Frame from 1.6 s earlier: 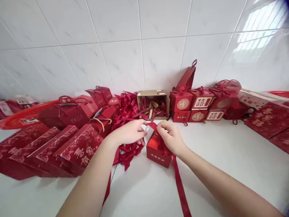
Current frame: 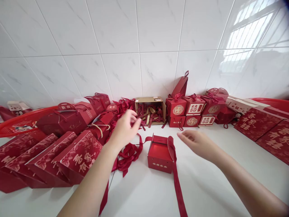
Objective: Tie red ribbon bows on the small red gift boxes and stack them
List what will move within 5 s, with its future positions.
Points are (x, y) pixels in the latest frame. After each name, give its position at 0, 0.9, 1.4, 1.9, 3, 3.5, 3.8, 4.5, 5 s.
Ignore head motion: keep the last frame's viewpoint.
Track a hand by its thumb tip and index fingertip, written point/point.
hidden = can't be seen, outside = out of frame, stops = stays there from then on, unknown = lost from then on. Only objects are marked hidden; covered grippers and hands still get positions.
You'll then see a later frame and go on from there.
small red gift box: (161, 156) (166, 165) (167, 168) (167, 168) (169, 179) stops
red satin ribbon: (174, 163) (167, 152) (165, 151) (164, 148) (173, 146) (162, 146) (163, 148) (170, 161) (175, 163)
left hand: (139, 120)/(137, 117) (152, 148)/(140, 159) (152, 150)/(136, 158) (149, 146)/(137, 150) (141, 156)/(145, 153) (130, 149)/(128, 151) (122, 139)/(118, 143) (148, 99)/(146, 103) (161, 90)/(160, 92)
right hand: (178, 134)/(180, 141) (182, 147)/(190, 158) (182, 148)/(187, 153) (183, 141)/(184, 148) (187, 151)/(188, 155) (199, 142)/(200, 142) (204, 133)/(204, 134) (195, 103)/(191, 108) (197, 93)/(185, 96)

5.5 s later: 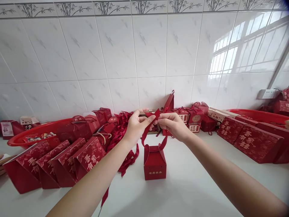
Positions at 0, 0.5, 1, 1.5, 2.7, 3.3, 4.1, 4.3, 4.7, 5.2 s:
small red gift box: (155, 164) (155, 164) (155, 164) (155, 163) (154, 162) (155, 162) (157, 171) (158, 166) (155, 167) (156, 168)
red satin ribbon: (154, 122) (152, 132) (155, 131) (155, 154) (154, 153) (155, 154) (156, 163) (158, 157) (154, 156) (154, 156)
left hand: (155, 116)/(149, 110) (148, 128)/(150, 123) (145, 131)/(141, 113) (113, 160)/(121, 153) (146, 154)/(145, 147) (146, 154)/(143, 149) (145, 173)/(150, 177) (148, 161)/(148, 170) (150, 157)/(155, 156) (148, 157)/(156, 155)
right hand: (156, 120)/(154, 124) (159, 129)/(155, 133) (169, 130)/(165, 131) (194, 153)/(194, 159) (157, 160)/(154, 136) (162, 153)/(167, 161) (170, 156)/(174, 162) (168, 149)/(172, 156) (154, 156)/(156, 160) (156, 159)/(157, 159)

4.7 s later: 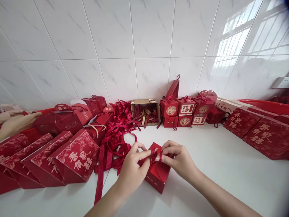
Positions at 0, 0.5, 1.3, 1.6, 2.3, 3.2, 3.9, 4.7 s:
small red gift box: (157, 169) (158, 170) (157, 170) (157, 172) (158, 173) (161, 171) (161, 173) (166, 153)
red satin ribbon: (156, 155) (155, 154) (155, 159) (156, 158) (156, 161) (159, 162) (157, 160) (164, 141)
left hand: (150, 156)/(157, 154) (148, 155)/(157, 153) (152, 159)/(147, 163) (150, 162)/(140, 164) (152, 157)/(140, 168) (154, 160)/(142, 166) (151, 157)/(136, 165) (150, 155)/(144, 144)
right hand: (156, 156)/(158, 160) (158, 158)/(159, 159) (164, 162)/(167, 160) (166, 157)/(166, 157) (170, 158)/(172, 156) (169, 151)/(170, 156) (174, 157)/(176, 161) (169, 160)/(163, 149)

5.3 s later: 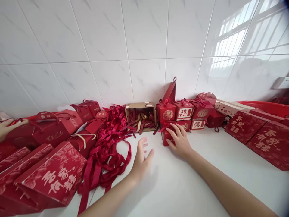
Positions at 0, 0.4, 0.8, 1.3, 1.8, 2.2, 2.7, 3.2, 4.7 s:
red satin ribbon: (166, 127) (171, 129) (169, 129) (169, 126) (170, 126) (171, 127) stops
left hand: (152, 148)/(146, 139) (162, 119)/(160, 115) (162, 122)/(158, 114) (160, 120)/(160, 117) (160, 122)/(161, 118) (161, 133)/(158, 121) (162, 138)/(159, 133) (161, 145)/(157, 131) unknown
right hand: (168, 139)/(167, 130) (167, 139)/(178, 124) (168, 138)/(172, 128) (167, 138)/(171, 128) (168, 138)/(177, 124) (168, 138)/(178, 123) (174, 140)/(179, 128) (192, 134)/(200, 125) (180, 139)/(194, 125)

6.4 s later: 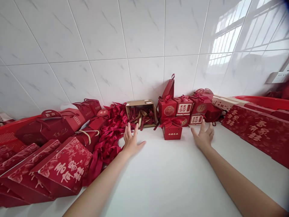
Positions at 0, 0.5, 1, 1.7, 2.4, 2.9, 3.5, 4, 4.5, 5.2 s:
red satin ribbon: hidden hidden hidden hidden outside (157, 163) (152, 175) (140, 160) (147, 166) (147, 166)
short dark red handle strap: hidden hidden hidden hidden hidden hidden hidden (133, 123) (156, 109) (177, 121)
left hand: (145, 141)/(138, 124) (139, 137)/(131, 123) (140, 145)/(142, 130) (128, 183)/(125, 183) outside (116, 173)/(115, 183) (129, 158)/(130, 161) (130, 159)/(132, 161) (108, 116)/(105, 114) (146, 139)/(149, 147)
right hand: (191, 128)/(203, 120) (188, 135)/(190, 131) unknown

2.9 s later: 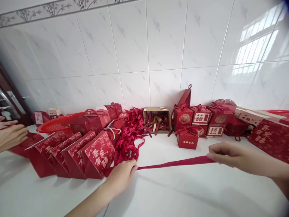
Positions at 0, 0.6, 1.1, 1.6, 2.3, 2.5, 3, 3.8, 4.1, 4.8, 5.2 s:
red satin ribbon: (172, 163) (166, 176) (155, 161) (169, 150) stops
short dark red handle strap: hidden hidden (149, 126) (174, 113) (194, 119) (198, 123) (221, 142) (204, 117) (208, 120) (216, 130) (204, 122)
red floral triangular gift box: (99, 154) (99, 154) (99, 154) (99, 154) (99, 154) (99, 154) (99, 155) (163, 126) (172, 133) (177, 134) (175, 147)
left hand: (135, 166)/(133, 174) (144, 156)/(145, 159) (145, 158)/(146, 160) (135, 115)/(133, 114) (171, 129)/(173, 135) (173, 133)/(176, 140) (106, 141)/(95, 134) (158, 105)/(153, 105) (161, 117)/(163, 110) (170, 129)/(175, 120) (155, 120)/(159, 113)

